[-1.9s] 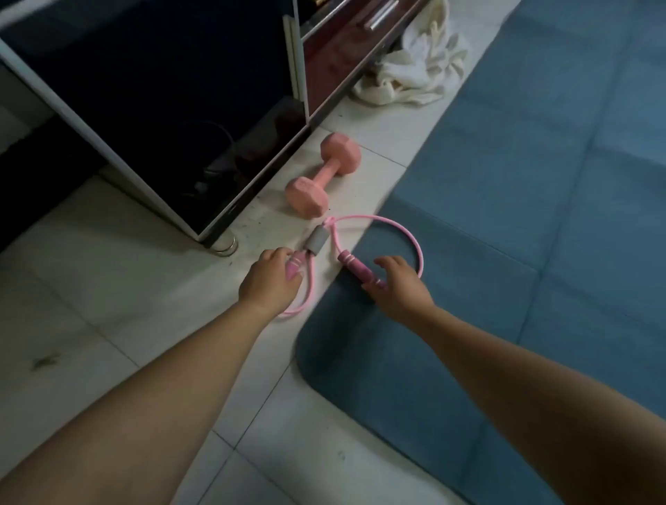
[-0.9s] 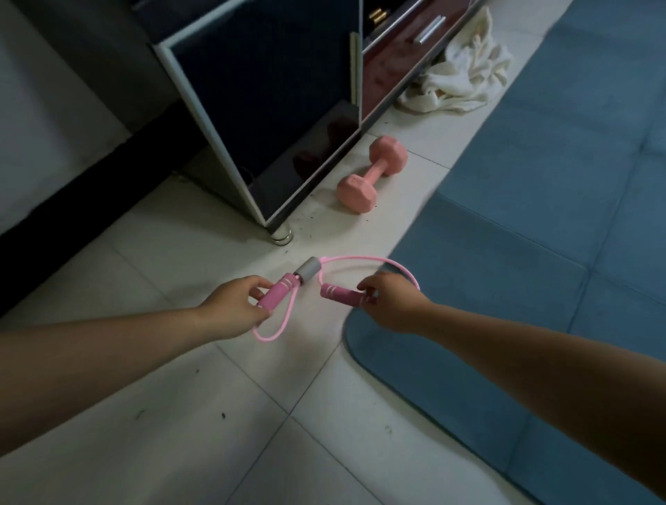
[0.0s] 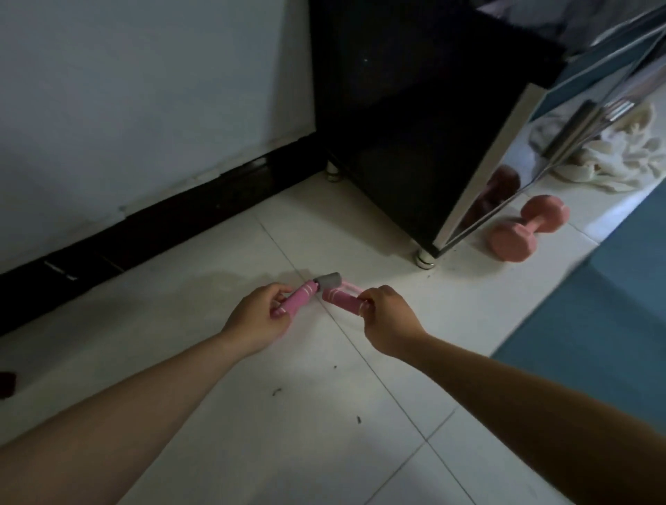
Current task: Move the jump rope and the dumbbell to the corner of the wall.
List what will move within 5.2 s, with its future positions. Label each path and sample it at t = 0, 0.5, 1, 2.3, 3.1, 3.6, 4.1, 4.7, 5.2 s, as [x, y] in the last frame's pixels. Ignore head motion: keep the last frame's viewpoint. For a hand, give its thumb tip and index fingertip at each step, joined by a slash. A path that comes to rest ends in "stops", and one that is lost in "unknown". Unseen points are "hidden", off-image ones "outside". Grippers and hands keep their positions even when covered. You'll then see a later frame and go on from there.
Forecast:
pink jump rope: [326, 288] [253, 267] stops
pink dumbbell: [531, 226] [531, 226] [531, 226] [528, 231] [459, 305] [455, 307] [413, 329] [341, 295] [269, 260]
left hand: [288, 314]/[293, 292] [244, 300]/[235, 276] [346, 285]/[347, 260] [462, 289]/[461, 270] [445, 322]/[445, 288] [465, 330]/[445, 287] [412, 349]/[400, 305] [329, 302]/[316, 274] [245, 260]/[248, 253]
right hand: [365, 300]/[358, 300] [296, 294]/[301, 272] [420, 291]/[416, 272] [524, 244]/[522, 242] [489, 300]/[483, 272] [502, 311]/[492, 276] [458, 341]/[451, 293] [369, 299]/[366, 257] [290, 250]/[290, 230]

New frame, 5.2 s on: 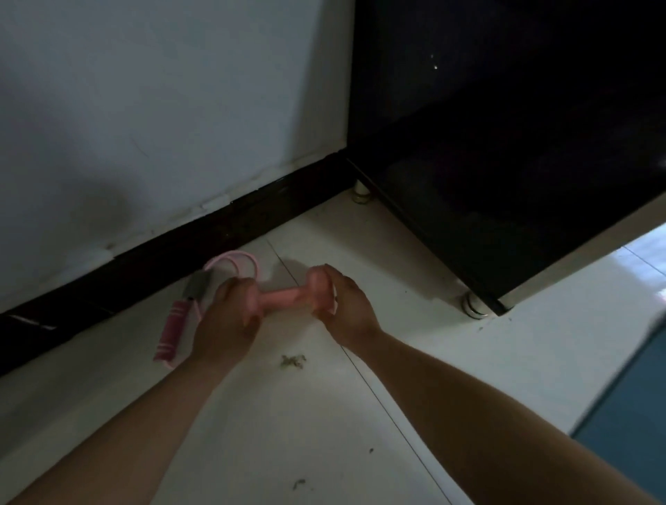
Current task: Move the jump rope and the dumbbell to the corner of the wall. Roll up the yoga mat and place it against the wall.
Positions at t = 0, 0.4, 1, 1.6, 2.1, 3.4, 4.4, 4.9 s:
pink dumbbell: [285, 299] [282, 285] [282, 285] hidden hidden hidden hidden hidden
blue and green yoga mat: [635, 416] [635, 416] [635, 416] [635, 416] [635, 416] [635, 416] outside outside
left hand: [260, 311]/[263, 301] [334, 342]/[332, 303] [598, 425]/[607, 385] outside outside outside outside outside
right hand: [315, 299]/[316, 273] [402, 367]/[406, 320] outside outside outside outside outside outside

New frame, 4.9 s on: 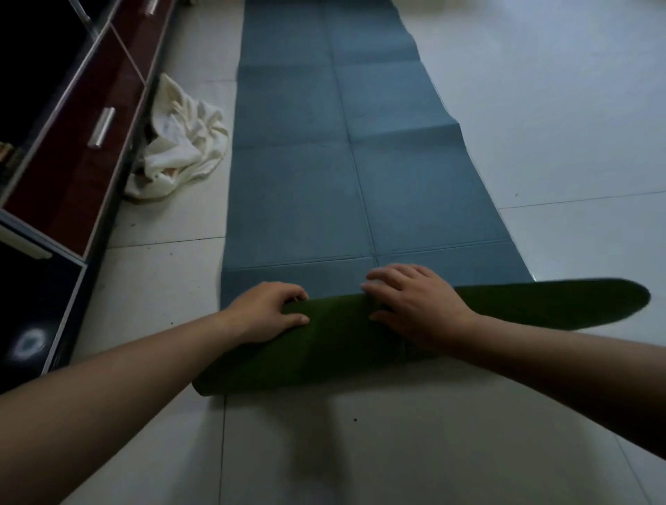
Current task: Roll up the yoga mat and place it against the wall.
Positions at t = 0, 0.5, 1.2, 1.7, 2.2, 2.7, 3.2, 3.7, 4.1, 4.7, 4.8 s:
left hand: [309, 318]/[311, 306] [326, 330]/[326, 279] [324, 330]/[327, 282] [329, 344]/[342, 293] [323, 354]/[333, 293] [321, 350]/[335, 308] [316, 357]/[334, 323] [307, 353]/[321, 313] [320, 338]/[318, 278] [315, 334]/[322, 278] [315, 323]/[324, 271]
right hand: [375, 324]/[366, 290] [363, 308]/[356, 265] [382, 338]/[378, 286] [393, 339]/[382, 283] [399, 331]/[383, 286] [403, 335]/[389, 307] [407, 341]/[400, 325] [396, 341]/[387, 316] [383, 299]/[382, 263] [385, 295]/[392, 277] [386, 289]/[391, 268]

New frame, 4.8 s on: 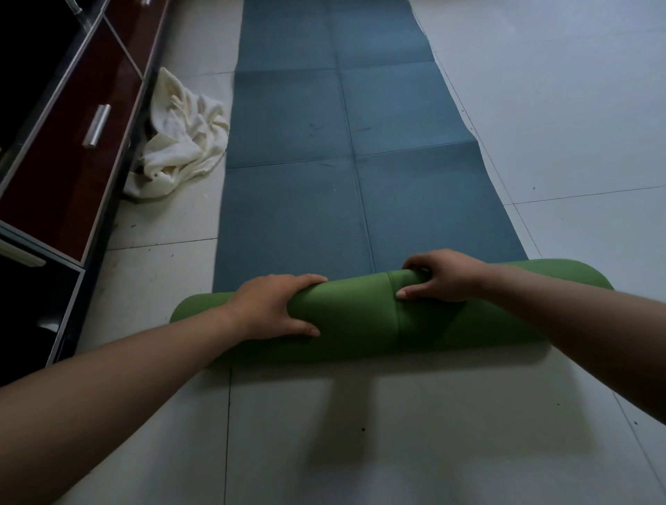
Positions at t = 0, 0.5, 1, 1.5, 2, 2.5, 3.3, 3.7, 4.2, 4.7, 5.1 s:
blue and green yoga mat: [358, 177] [357, 169] [355, 168] [351, 160] [351, 162] [355, 205] [355, 191] [353, 189] [351, 171] [351, 166] [349, 159]
left hand: [320, 332]/[329, 274] [315, 278]/[316, 228] [316, 284]/[306, 226] [318, 280]/[311, 235] [309, 322]/[308, 293] [303, 377]/[306, 329] [311, 295]/[313, 264] [320, 329]/[322, 260] [316, 282]/[302, 224] [313, 274]/[308, 234] [309, 290]/[304, 257]
right hand: [395, 294]/[400, 271] [382, 296]/[376, 225] [380, 273]/[380, 219] [392, 274]/[391, 231] [414, 314]/[407, 286] [410, 363]/[405, 325] [369, 313]/[364, 250] [379, 321]/[372, 254] [379, 256]/[381, 206] [388, 273]/[382, 226] [395, 279]/[392, 249]

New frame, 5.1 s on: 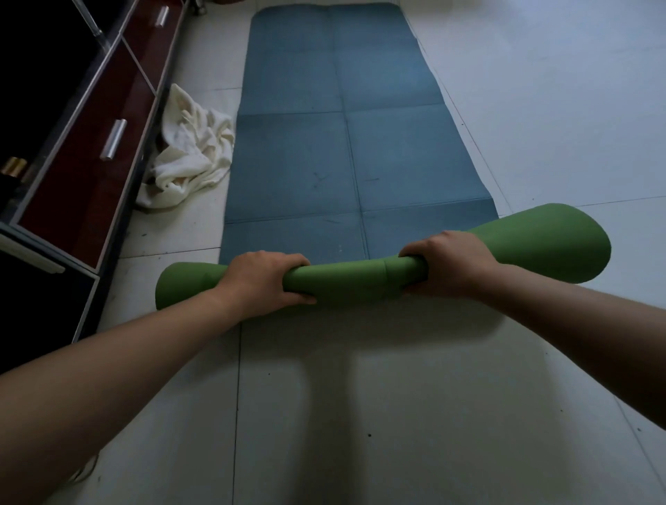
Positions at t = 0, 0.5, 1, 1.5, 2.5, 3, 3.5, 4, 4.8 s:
blue and green yoga mat: [356, 172] [361, 223] [355, 198] [355, 189] [351, 176] [347, 204] [350, 214] [351, 205] [348, 194]
left hand: [317, 296]/[312, 264] [317, 342]/[314, 295] [332, 324]/[331, 274] [319, 294]/[324, 245] [320, 295]/[321, 243] [301, 341]/[313, 289] [298, 299]/[303, 261] [310, 288]/[308, 241] [320, 282]/[312, 228]
right hand: [400, 286]/[396, 257] [410, 337]/[398, 288] [374, 276]/[381, 243] [378, 313]/[374, 241] [382, 290]/[374, 239] [376, 333]/[370, 285] [366, 294]/[372, 250] [367, 306]/[366, 239] [369, 298]/[363, 229]

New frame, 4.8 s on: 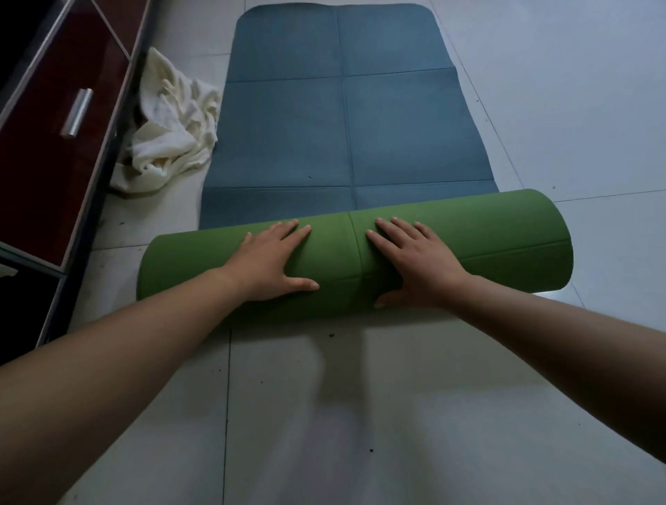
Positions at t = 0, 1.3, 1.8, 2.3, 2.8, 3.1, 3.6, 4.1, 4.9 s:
blue and green yoga mat: [352, 182] [357, 196] [361, 240] [359, 220] [359, 203] [359, 199] [361, 203] [369, 255] [372, 253]
left hand: [319, 285]/[309, 221] [321, 333]/[321, 271] [312, 362]/[318, 284] [301, 341]/[313, 249] [307, 310]/[304, 225] [309, 307]/[306, 224] [309, 309]/[306, 237] [303, 374]/[311, 295] [327, 341]/[327, 262]
right hand: [373, 303]/[368, 224] [389, 321]/[380, 266] [382, 358]/[374, 284] [372, 342]/[367, 259] [382, 292]/[392, 217] [384, 306]/[384, 217] [384, 306]/[385, 238] [399, 369]/[396, 299] [376, 343]/[379, 268]

